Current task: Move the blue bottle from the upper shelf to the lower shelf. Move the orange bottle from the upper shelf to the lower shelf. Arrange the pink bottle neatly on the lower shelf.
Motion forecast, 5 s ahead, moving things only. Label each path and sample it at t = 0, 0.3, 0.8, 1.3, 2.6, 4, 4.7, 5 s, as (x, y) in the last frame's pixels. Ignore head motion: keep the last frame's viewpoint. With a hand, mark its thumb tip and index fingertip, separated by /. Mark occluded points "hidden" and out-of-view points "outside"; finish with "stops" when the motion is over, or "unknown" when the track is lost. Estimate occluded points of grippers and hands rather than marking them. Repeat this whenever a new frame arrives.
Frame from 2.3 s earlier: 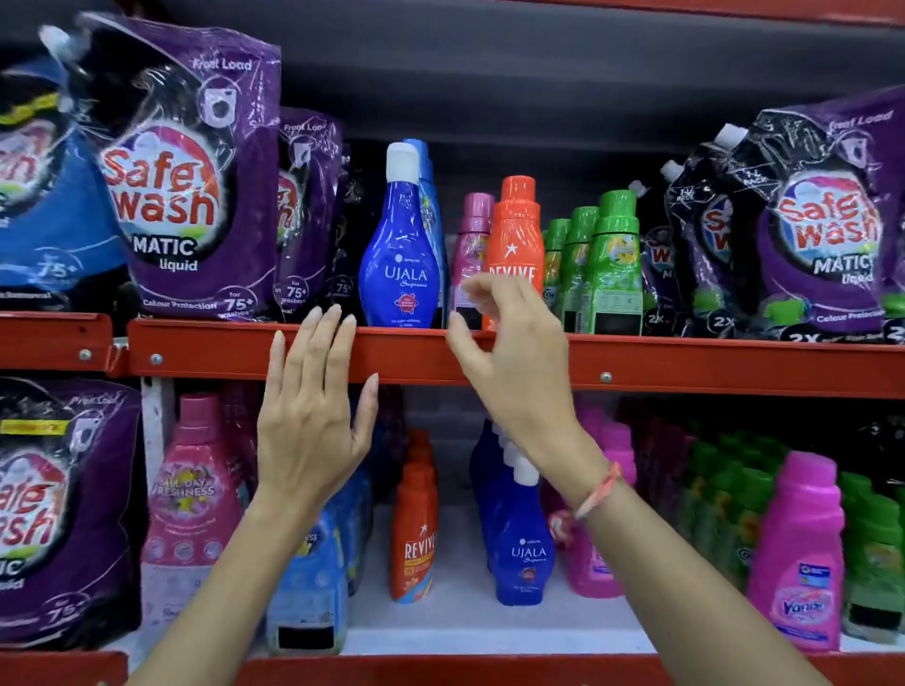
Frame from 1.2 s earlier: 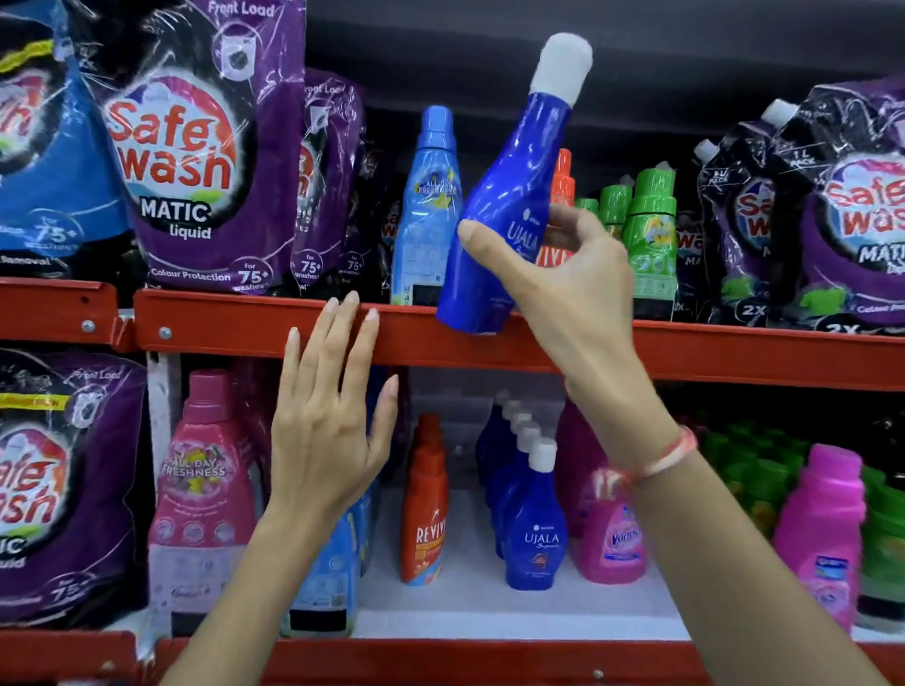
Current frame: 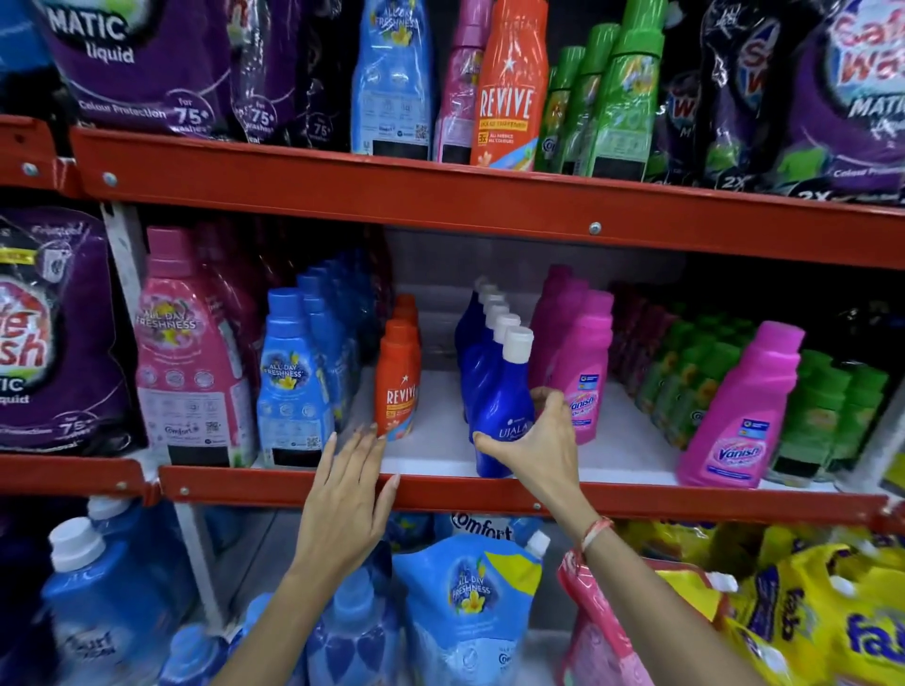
orange Revive bottle: (511, 85) (511, 85) (511, 85) (512, 73) (422, 400) (414, 411) stops
pink Vanish bottle: (744, 410) (744, 410) (744, 410) (744, 410) (744, 410) (752, 396) (674, 390) (612, 393)
left hand: (394, 472)/(379, 439) (398, 470)/(378, 439) (409, 478)/(370, 459) stops
right hand: (476, 435)/(527, 394) (475, 436)/(526, 395) (539, 235)/(562, 207) (467, 112)/(509, 125) (396, 429)/(436, 405) (691, 429)/(783, 418) (636, 399)/(676, 396) (581, 418)/(618, 396)

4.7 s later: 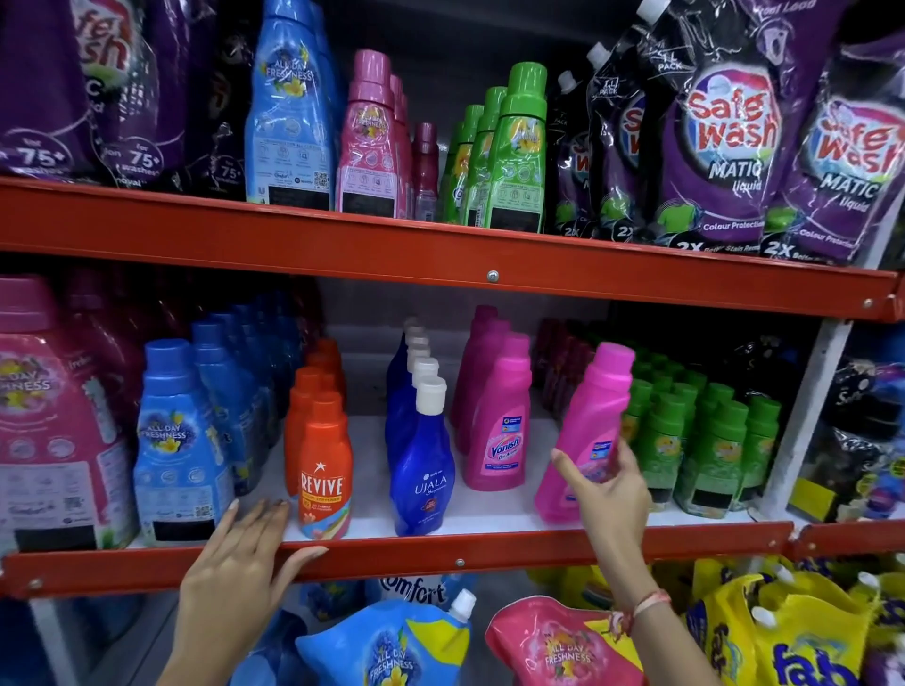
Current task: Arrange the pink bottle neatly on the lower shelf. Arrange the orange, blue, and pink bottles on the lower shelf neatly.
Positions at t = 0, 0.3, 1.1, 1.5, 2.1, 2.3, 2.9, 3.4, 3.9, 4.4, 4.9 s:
orange Revive bottle: (324, 470) (324, 470) (324, 470) (324, 470) (303, 470) stops
pink Vanish bottle: (588, 436) (529, 440) stops
left hand: (319, 542)/(275, 517) (317, 542)/(274, 519) (296, 524)/(275, 470) (250, 463)/(286, 452) (217, 462)/(290, 456) (223, 462)/(290, 464) (308, 461)/(359, 454) (360, 448)/(415, 462) (358, 441)/(403, 463) (395, 452)/(426, 457) (510, 439)/(492, 481)
right hand: (552, 446)/(596, 440) (501, 467)/(537, 443) (469, 463)/(492, 439) (336, 455)/(354, 449) (342, 438)/(314, 461) (345, 442)/(313, 465) (467, 440)/(442, 438) (475, 448)/(455, 473) (474, 453)/(445, 474) (582, 423)/(544, 446) (568, 439)/(528, 461)

